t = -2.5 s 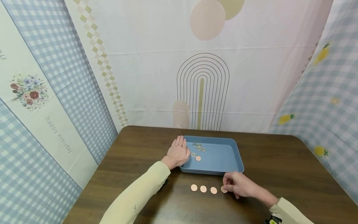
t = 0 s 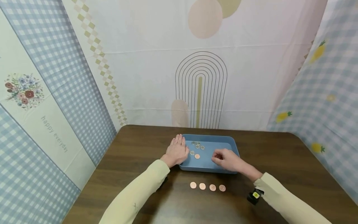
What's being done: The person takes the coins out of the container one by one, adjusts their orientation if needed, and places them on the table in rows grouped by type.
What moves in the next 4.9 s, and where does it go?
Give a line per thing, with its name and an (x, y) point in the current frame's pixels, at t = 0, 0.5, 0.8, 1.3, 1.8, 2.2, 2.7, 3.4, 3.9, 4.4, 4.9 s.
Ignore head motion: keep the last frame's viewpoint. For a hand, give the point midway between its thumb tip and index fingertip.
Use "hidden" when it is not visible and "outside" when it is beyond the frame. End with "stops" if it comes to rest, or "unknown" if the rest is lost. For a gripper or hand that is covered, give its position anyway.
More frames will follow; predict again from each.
copper coin: (197, 156) (197, 156) (197, 156) (197, 156) (194, 161) (194, 161) (195, 162) (198, 160) (207, 161) (210, 168) (212, 176)
right hand: (215, 160) (208, 159) (203, 160) (196, 162) (195, 162) (194, 162) (195, 162) (197, 162) (206, 162) (210, 168) (211, 177)

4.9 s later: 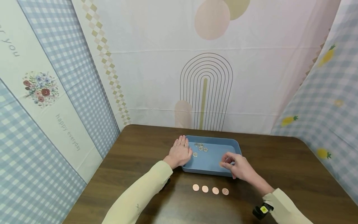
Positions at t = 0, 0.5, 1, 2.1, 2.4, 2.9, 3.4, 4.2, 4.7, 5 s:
copper coin: (222, 164) (226, 171) (229, 178) (240, 187) (239, 187) (236, 190) (234, 194) (233, 197) stops
right hand: (222, 164) (226, 170) (230, 178) (240, 185) (240, 185) (238, 188) (235, 190) (222, 174) (213, 166) (208, 163)

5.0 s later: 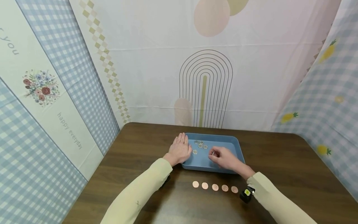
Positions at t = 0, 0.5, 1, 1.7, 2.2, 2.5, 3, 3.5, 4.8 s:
silver coin: (195, 152) (195, 152) (195, 152) (195, 152) (196, 150) (197, 151) (198, 152) (200, 156) (198, 169)
right hand: (210, 157) (202, 152) (199, 152) (196, 151) (197, 151) (198, 151) (199, 152) (200, 156) (200, 169)

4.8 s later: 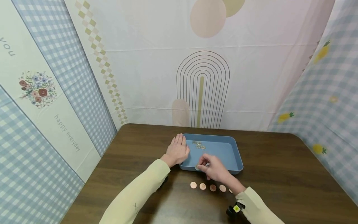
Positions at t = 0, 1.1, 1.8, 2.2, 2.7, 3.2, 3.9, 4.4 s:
silver coin: (197, 167) (195, 190) (195, 193) (197, 189) stops
right hand: (200, 167) (198, 187) (197, 189) (198, 184) (201, 171) (203, 158) (205, 146) (208, 144)

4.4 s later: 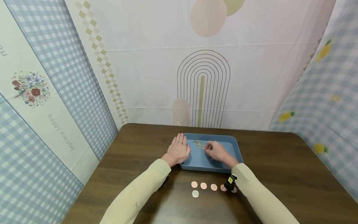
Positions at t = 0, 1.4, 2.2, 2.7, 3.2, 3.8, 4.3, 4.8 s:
silver coin: (204, 147) (204, 149) (205, 148) (208, 149) (208, 152) (207, 161) (206, 176) (205, 188)
right hand: (207, 151) (205, 149) (205, 149) (207, 150) (204, 155) (203, 164) (205, 177) (204, 189)

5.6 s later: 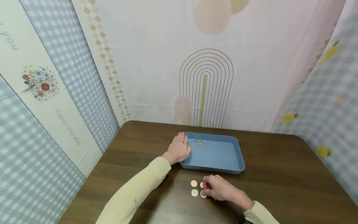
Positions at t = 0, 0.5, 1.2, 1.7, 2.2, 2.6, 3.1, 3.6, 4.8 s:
right hand: (205, 191) (205, 189) (208, 166) (208, 152) (209, 144) (206, 140) (203, 141) (201, 144) (205, 147)

